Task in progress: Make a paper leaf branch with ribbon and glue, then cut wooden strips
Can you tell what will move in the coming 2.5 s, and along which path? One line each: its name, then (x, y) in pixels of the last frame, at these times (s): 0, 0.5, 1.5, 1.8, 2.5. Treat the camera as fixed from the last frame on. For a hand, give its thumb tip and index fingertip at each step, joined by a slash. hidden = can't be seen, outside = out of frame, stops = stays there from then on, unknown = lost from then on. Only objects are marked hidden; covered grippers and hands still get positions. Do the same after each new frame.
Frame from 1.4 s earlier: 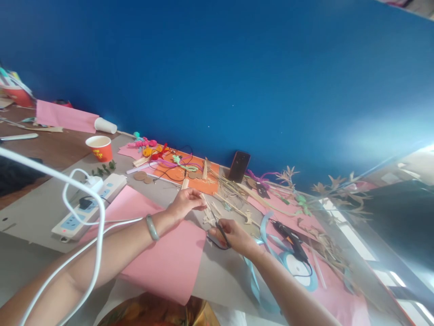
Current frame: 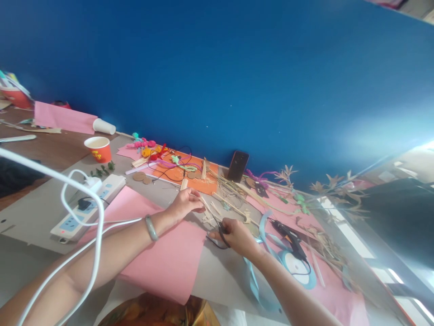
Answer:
black-handled scissors: (219, 227) (219, 228) (219, 230) (220, 230) (215, 211)
left hand: (205, 204)/(198, 196) (207, 207)/(200, 198) (209, 212)/(203, 201) (210, 213)/(205, 201) (197, 199)/(200, 193)
right hand: (213, 233)/(229, 235) (213, 233)/(228, 234) (212, 232)/(225, 239) (213, 233)/(226, 242) (211, 219)/(216, 215)

